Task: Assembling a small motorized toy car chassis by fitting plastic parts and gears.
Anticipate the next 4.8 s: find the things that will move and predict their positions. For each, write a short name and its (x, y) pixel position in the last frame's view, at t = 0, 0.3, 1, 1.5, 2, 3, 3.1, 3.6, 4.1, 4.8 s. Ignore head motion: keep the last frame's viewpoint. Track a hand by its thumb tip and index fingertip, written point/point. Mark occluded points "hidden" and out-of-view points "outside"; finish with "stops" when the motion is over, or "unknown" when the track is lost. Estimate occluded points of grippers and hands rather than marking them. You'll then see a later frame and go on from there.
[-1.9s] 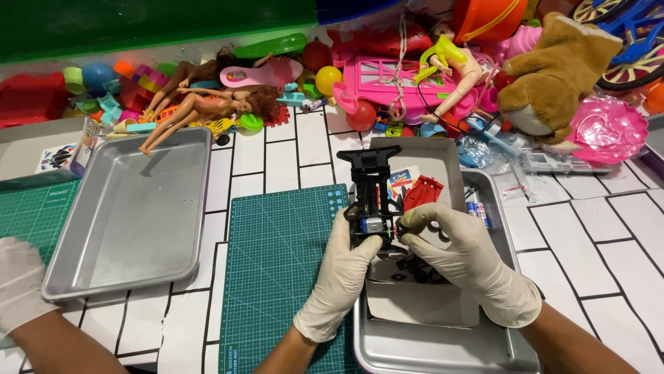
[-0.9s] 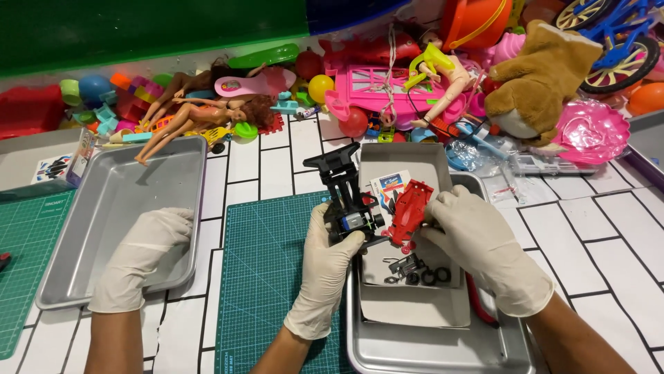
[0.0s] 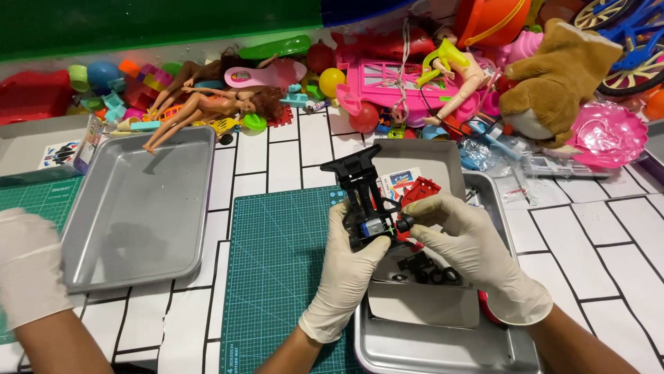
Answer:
black toy car chassis with motor: (363, 201) (362, 200) (376, 203) (385, 212) (381, 213) (379, 212) (370, 210) (373, 214) (377, 222) (377, 222)
small black wheel: (405, 222) (405, 221) (414, 216) (415, 213) (414, 213) (416, 216) (410, 216) (411, 209) (413, 205) (409, 204)
left hand: (388, 237)/(363, 199) (389, 236)/(363, 199) (393, 245)/(372, 202) (403, 253)/(382, 209) (399, 249)/(380, 212) (398, 248)/(379, 207) (391, 245)/(372, 200) (401, 248)/(383, 209) (393, 241)/(393, 253) (385, 233)/(363, 263)
right hand: (413, 230)/(411, 213) (406, 236)/(412, 218) (414, 230)/(417, 210) (420, 224)/(419, 206) (417, 225)/(418, 206) (417, 223)/(418, 205) (415, 229)/(413, 204) (402, 246)/(412, 198) (388, 260)/(415, 189) (402, 261)/(411, 192)

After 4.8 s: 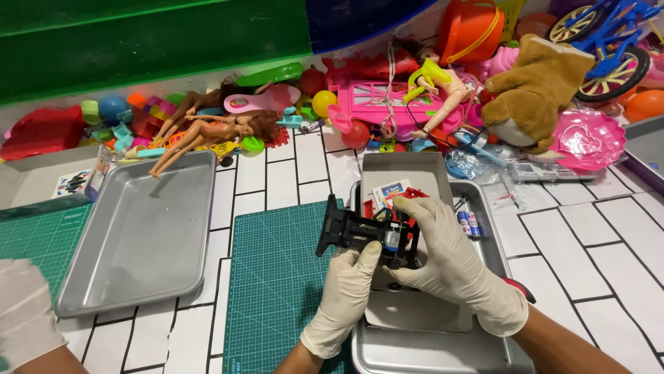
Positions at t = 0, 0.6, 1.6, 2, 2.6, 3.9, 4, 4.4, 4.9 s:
black toy car chassis with motor: (368, 233) (366, 232) (345, 228) (346, 226) (352, 235) (363, 246) (358, 245) (362, 246) (366, 246)
small black wheel: (397, 214) (394, 210) (370, 204) (364, 198) (364, 213) (377, 216) (371, 214) (383, 220) (391, 220)
small black wheel: hidden hidden hidden (413, 225) (397, 246) (399, 260) (396, 255) (399, 267) (398, 270)
left hand: (378, 243)/(358, 274) (375, 241)/(350, 273) (367, 245)/(373, 279) (371, 249)/(380, 253) (390, 249)/(356, 204) (382, 259)/(364, 203) (380, 252)/(358, 201) (381, 257)/(369, 213) (375, 262)/(384, 263)
right hand: (395, 269)/(397, 202) (393, 272)/(391, 204) (439, 235)/(437, 231) (411, 235)/(409, 217) (396, 254)/(397, 238) (392, 264)/(399, 252) (400, 255)/(398, 242) (391, 280)/(398, 196) (387, 285)/(390, 202)

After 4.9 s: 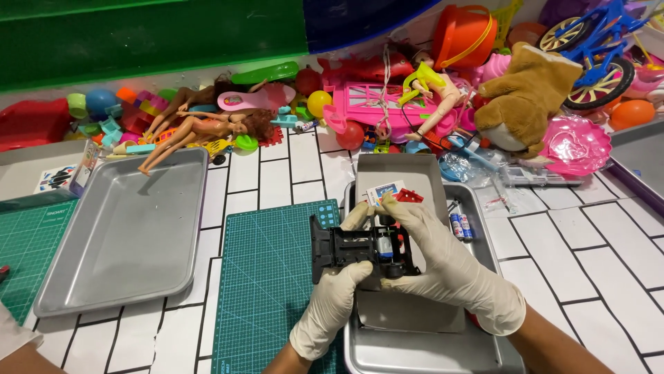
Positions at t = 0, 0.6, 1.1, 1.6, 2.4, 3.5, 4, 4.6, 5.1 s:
black toy car chassis with motor: (360, 246) (362, 250) (360, 248) (339, 235) (344, 232) (354, 251) (333, 224) stops
small black wheel: (386, 220) hidden hidden (355, 210) (361, 209) hidden (365, 234) stops
small black wheel: (392, 270) (394, 271) (391, 270) (373, 250) hidden hidden hidden hidden hidden
small black wheel: hidden hidden hidden (428, 226) (403, 220) hidden hidden hidden hidden
left hand: (369, 263)/(378, 263) (370, 265)/(383, 265) (369, 263)/(380, 264) (362, 250)/(340, 197) (381, 255)/(375, 224) (375, 245)/(380, 238) (366, 239)/(359, 225) (347, 225)/(335, 204) (340, 222)/(334, 216)
right hand: (381, 285)/(386, 202) (381, 277)/(383, 212) (381, 278)/(383, 213) (425, 218)/(426, 207) (408, 226)/(394, 208) (421, 235)/(406, 222) (410, 263)/(406, 259) (404, 240)/(404, 239) (404, 270)/(403, 272)

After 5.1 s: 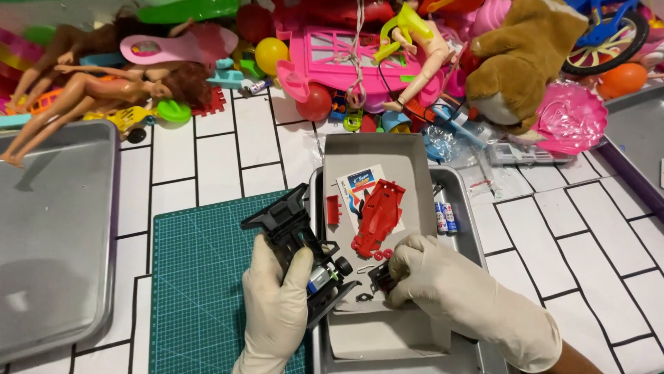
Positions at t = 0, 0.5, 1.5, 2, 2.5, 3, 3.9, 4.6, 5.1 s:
black toy car chassis with motor: (301, 255) (301, 261) (293, 271) (298, 267) (308, 268) (322, 282) (325, 279) (311, 254) (308, 256)
small black wheel: (343, 266) (343, 269) (330, 289) (332, 289) (340, 294) (356, 308) (361, 307) (343, 283) (342, 284)
red toy car body shell: (378, 218) (378, 218) (366, 265) (387, 281) stops
colorful sticker sheet: (359, 192) (359, 192) (359, 192) (365, 242) (374, 255) stops
left hand: (307, 250)/(298, 238) (306, 255)/(288, 232) (294, 269)/(289, 240) (300, 266)/(295, 237) (304, 264)/(307, 232) (314, 274)/(322, 229) (320, 273)/(322, 228) (299, 257)/(283, 223) (303, 258)/(285, 222)
right hand: (388, 298)/(387, 302) (392, 290)/(387, 279) (361, 253)/(360, 213) (358, 213)/(359, 208) (377, 201)/(380, 204) (368, 235)/(354, 236) (368, 236)/(358, 236) (390, 221)/(375, 220) (394, 218)/(391, 210)

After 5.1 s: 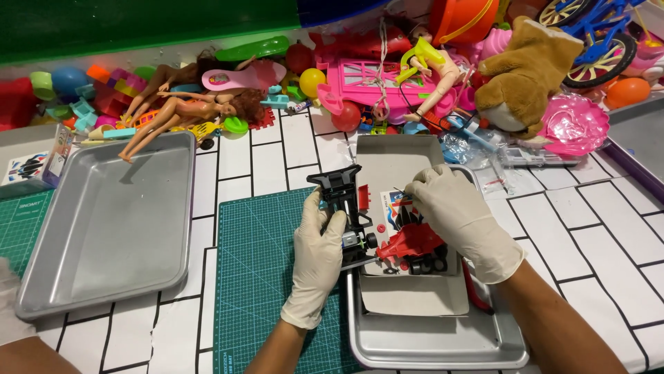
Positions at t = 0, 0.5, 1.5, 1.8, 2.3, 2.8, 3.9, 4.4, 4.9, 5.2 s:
black toy car chassis with motor: (344, 216) (346, 217) (346, 216) (344, 217) (341, 212) (340, 209) (337, 208) (338, 209) (336, 208) (331, 201)
small black wheel: (371, 240) (370, 241) (370, 240) (370, 243) (367, 238) (368, 232) (363, 231) (364, 231) (361, 231) (356, 225)
red toy car body shell: (410, 242) (410, 242) (410, 242) (410, 242) (410, 242) (403, 242) (407, 196) (401, 215) (402, 229) (401, 226)
left hand: (341, 215)/(326, 190) (341, 217)/(329, 189) (341, 216)/(330, 189) (342, 217)/(329, 189) (340, 213)/(328, 185) (340, 217)/(328, 184) (334, 210)/(331, 189) (333, 212)/(327, 188) (329, 209)/(324, 186) (334, 214)/(318, 185)
right hand: (416, 200)/(413, 192) (419, 199)/(424, 191) (419, 173)/(420, 173) (425, 185)/(420, 182) (413, 222)/(414, 209) (413, 246)/(411, 223) (420, 200)/(423, 188) (415, 212)/(416, 197) (411, 221)/(414, 210) (415, 218)/(414, 209)

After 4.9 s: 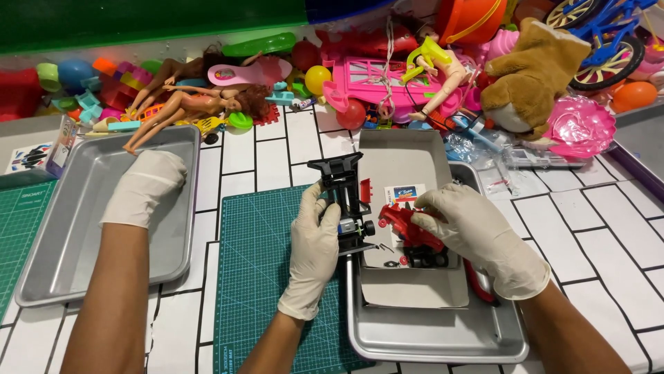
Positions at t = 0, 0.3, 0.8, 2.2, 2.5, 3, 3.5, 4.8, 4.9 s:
black toy car chassis with motor: (343, 204) (339, 196) (344, 194) (400, 235) (401, 236) (401, 235) (397, 253) (358, 237) (358, 236)
small black wheel: (368, 228) (364, 221) (369, 219) hidden hidden hidden hidden (381, 262) (381, 262)
red toy car body shell: (410, 225) (409, 223) (433, 222) (433, 222) (433, 222) (433, 222) (433, 222) (413, 214) (417, 212)
left hand: (336, 205)/(332, 181) (341, 209)/(326, 180) (350, 214)/(329, 179) (398, 251)/(391, 200) (399, 252)/(393, 199) (398, 252)/(391, 197) (390, 235)/(390, 224) (343, 213)/(344, 205) (343, 213)/(343, 206)
right hand: (418, 220)/(421, 208) (422, 217)/(421, 207) (387, 255)/(397, 241) (411, 207)/(411, 199) (411, 208)/(411, 202) (415, 209)/(407, 201) (406, 226)/(397, 217) (433, 252)/(439, 226) (436, 243)/(437, 225)

